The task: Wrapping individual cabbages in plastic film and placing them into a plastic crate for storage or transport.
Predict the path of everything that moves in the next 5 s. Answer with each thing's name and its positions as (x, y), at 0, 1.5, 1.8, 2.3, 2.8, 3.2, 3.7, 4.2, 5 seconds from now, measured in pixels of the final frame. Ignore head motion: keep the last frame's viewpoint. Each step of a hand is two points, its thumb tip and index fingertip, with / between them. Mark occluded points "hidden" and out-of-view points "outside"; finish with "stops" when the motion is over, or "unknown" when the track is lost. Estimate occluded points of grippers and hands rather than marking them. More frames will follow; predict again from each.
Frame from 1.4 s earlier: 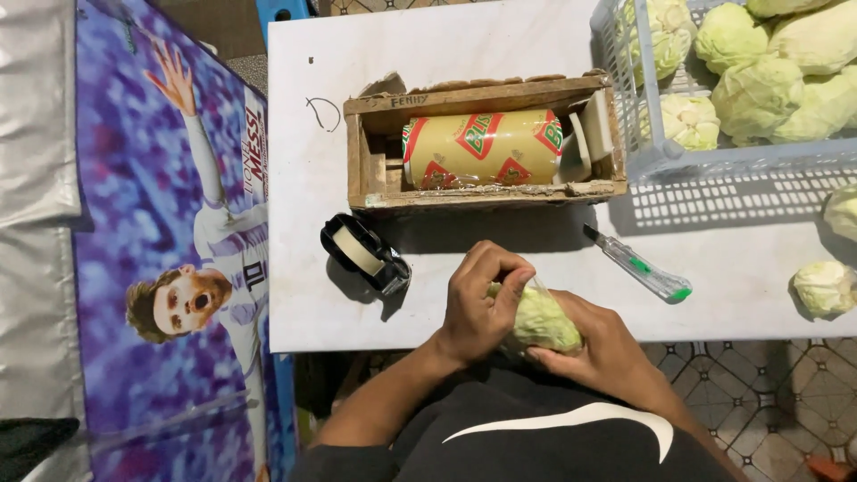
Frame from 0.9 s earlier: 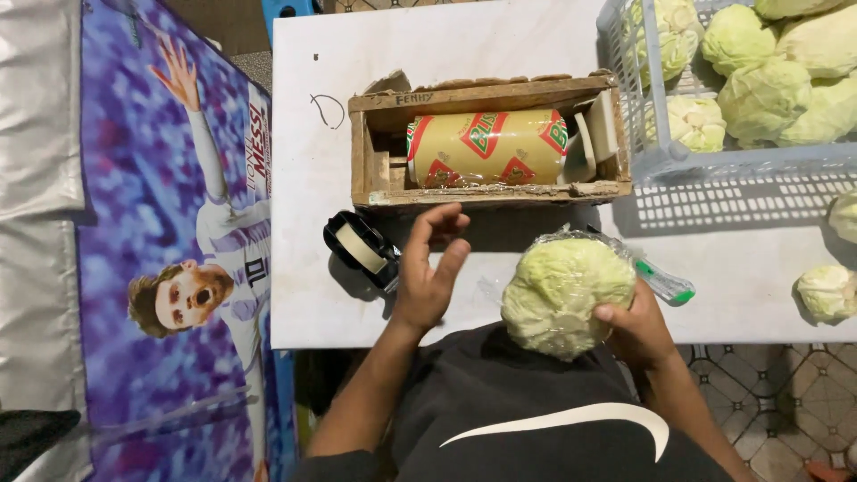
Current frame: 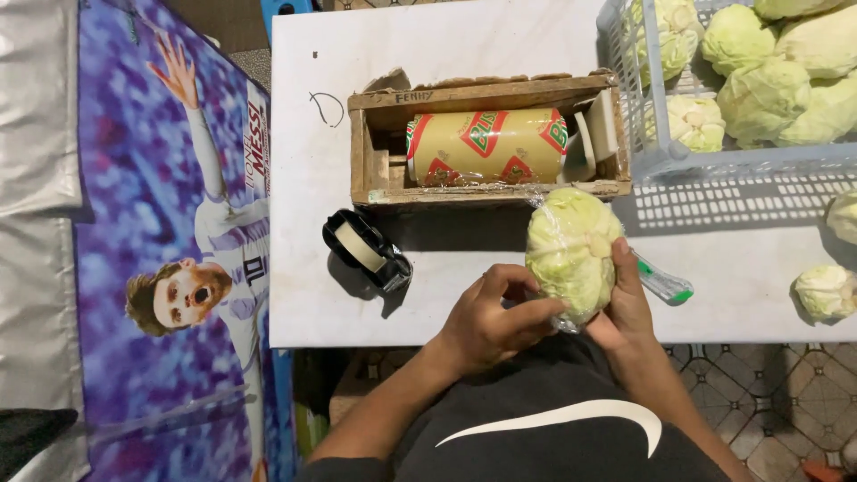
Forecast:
cabbage wrapped in plastic film: (573, 254) (581, 275) (587, 270) (587, 262) (600, 248) (619, 247) (616, 248) (612, 258) (660, 239)
left hand: (553, 314)/(558, 303) (502, 270)/(504, 282) (560, 280)/(509, 258) (470, 216)/(474, 225) (517, 277)/(501, 239) (503, 274)/(496, 278) (496, 263)/(493, 297) (533, 271)/(532, 237) (574, 292)/(584, 241)
right hand: (619, 239)/(575, 221) (614, 290)/(602, 222) (595, 300)/(614, 247) (611, 280)/(623, 233) (630, 264)/(638, 221) (650, 266)/(654, 228) (659, 260)/(643, 230) (650, 273)/(645, 237) (706, 255)/(677, 215)

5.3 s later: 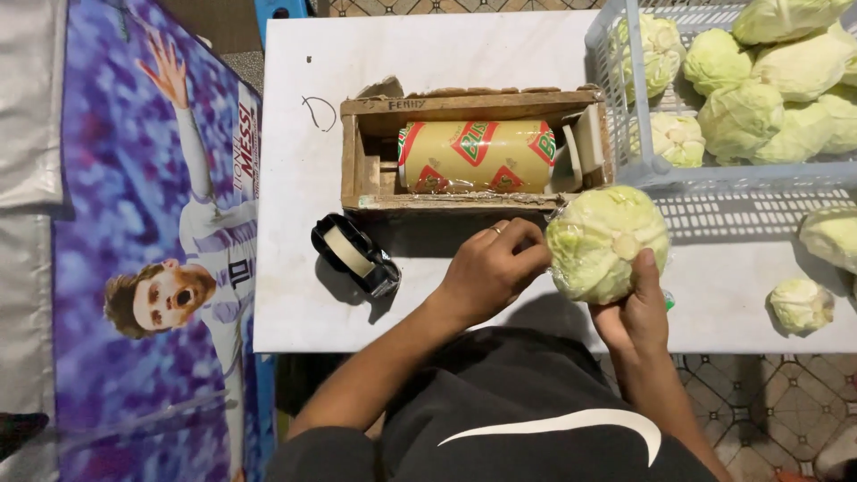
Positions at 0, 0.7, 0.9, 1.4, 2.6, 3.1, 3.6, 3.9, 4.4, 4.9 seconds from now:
cabbage wrapped in plastic film: (607, 244) (586, 261) (586, 266) (594, 258) (498, 305) (513, 290) (491, 325) (496, 340) (458, 308) (475, 271)
left hand: (549, 255)/(540, 260) (517, 254)/(540, 242) (523, 255)/(536, 258) (513, 238)/(528, 228) (504, 214)/(505, 207) (476, 257)/(487, 261) (489, 292)/(494, 297) (487, 309)/(502, 308) (434, 313)/(474, 290) (437, 270)/(444, 267)
right hand: (648, 249)/(628, 223) (616, 269)/(612, 243) (615, 271)/(610, 243) (622, 275)/(622, 229) (642, 294)/(589, 228) (520, 332)/(556, 273) (614, 260)/(560, 214) (546, 339)/(508, 302) (533, 239)/(484, 217) (474, 307)/(482, 238)

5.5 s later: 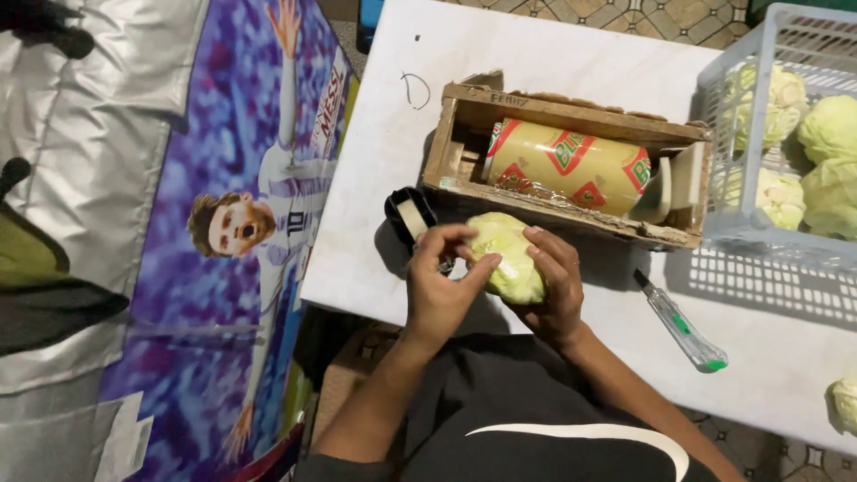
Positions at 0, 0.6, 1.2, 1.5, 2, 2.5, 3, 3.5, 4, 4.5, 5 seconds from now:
cabbage wrapped in plastic film: (509, 258) (457, 273) (369, 188) (371, 148) (371, 149) (371, 147) (372, 146) (433, 155) (496, 187) stops
left hand: (499, 256)/(472, 233) (446, 274)/(457, 264) (361, 223)/(321, 197) (369, 170)/(324, 165) (396, 173)/(330, 161) (393, 172)/(329, 160) (390, 176)/(326, 156) (418, 191)/(376, 152) (509, 223)/(467, 175) (491, 219)/(466, 176) (500, 224)/(463, 176)
right hand: (492, 285)/(528, 250) (463, 288)/(466, 269) (464, 246)/(460, 230) (434, 262)/(435, 251) (437, 264)/(442, 269) (440, 273)/(443, 285) (457, 277)/(459, 283) (477, 240)/(474, 226) (517, 243)/(521, 203) (507, 234)/(523, 211) (508, 234)/(534, 220)

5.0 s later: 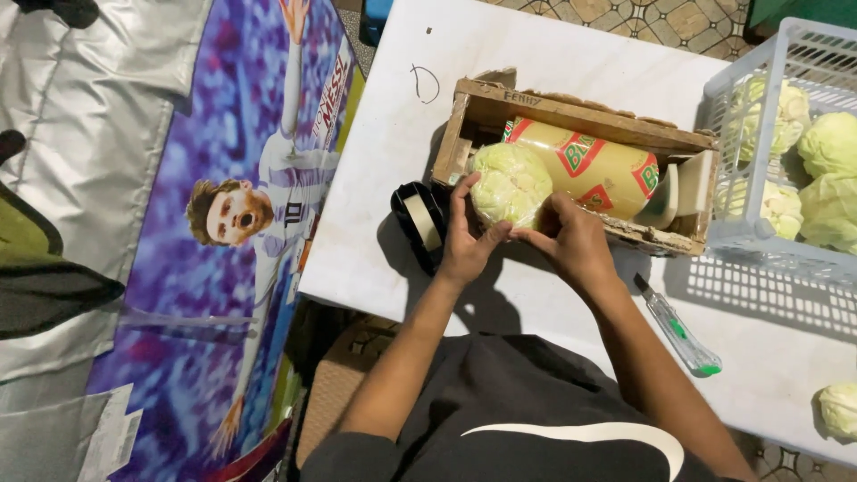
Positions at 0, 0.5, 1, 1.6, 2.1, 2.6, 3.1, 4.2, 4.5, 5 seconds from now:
cabbage wrapped in plastic film: (510, 186) (510, 187) (509, 187) (532, 213) (577, 285) (595, 321) (595, 330) (587, 326) (588, 330) (586, 335)
left hand: (512, 225)/(476, 175) (509, 224)/(474, 176) (504, 222)/(471, 175) (516, 268)/(472, 189) (540, 272)/(544, 242) (532, 265)/(534, 270) (540, 260)/(544, 261) (587, 313)/(581, 294) (588, 302)/(579, 298) (592, 298)/(585, 290)
right hand: (517, 235)/(544, 222) (517, 231)/(541, 223) (513, 234)/(544, 221) (578, 247)/(566, 196) (577, 334)/(608, 262) (585, 372)/(622, 307) (592, 382)/(628, 313) (571, 366)/(609, 302) (569, 364)/(604, 302) (572, 374)/(600, 306)

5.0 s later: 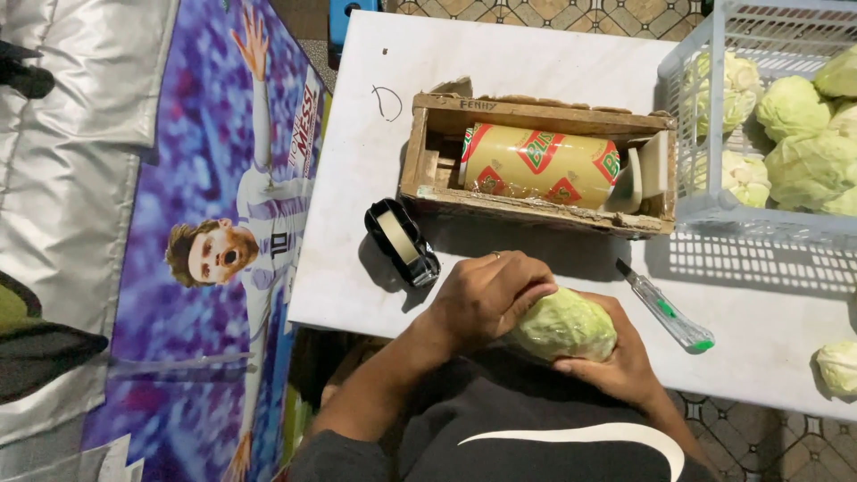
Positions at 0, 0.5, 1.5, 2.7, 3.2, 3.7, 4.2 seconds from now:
cabbage wrapped in plastic film: (560, 325) (557, 319) (558, 336) (525, 343) (524, 352) (528, 359) (537, 389)
left hand: (549, 289)/(544, 282) (522, 274)/(523, 273) (530, 256)/(531, 264) (533, 296)/(566, 309) (540, 310)/(565, 308) (541, 324)/(556, 315) (546, 363)/(554, 369)
right hand: (558, 367)/(577, 295) (554, 353)/(564, 271) (572, 369)/(576, 277) (569, 367)/(562, 305) (537, 329)/(536, 331) (535, 343)/(547, 342) (537, 372)/(549, 366)

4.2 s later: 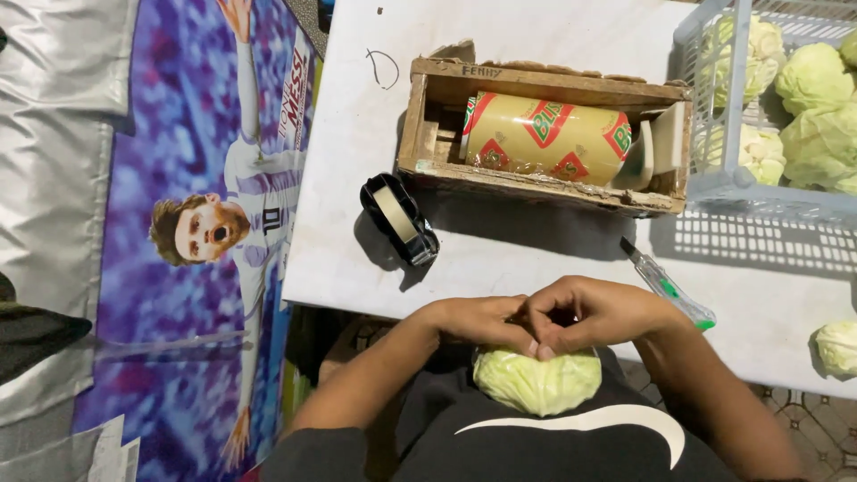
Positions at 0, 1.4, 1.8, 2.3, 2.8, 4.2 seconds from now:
cabbage wrapped in plastic film: (537, 376) (509, 253) (464, 243) (351, 148) (354, 143) (348, 137)
left hand: (547, 351)/(555, 357) (503, 278)/(486, 207) (452, 234)/(439, 202) (349, 158)/(312, 156) (352, 160)/(317, 157) (343, 150)/(305, 143)
right hand: (536, 360)/(549, 353) (544, 280)/(517, 218) (511, 224)/(479, 186) (415, 254)/(417, 245) (415, 248)/(417, 247) (447, 248)/(448, 257)

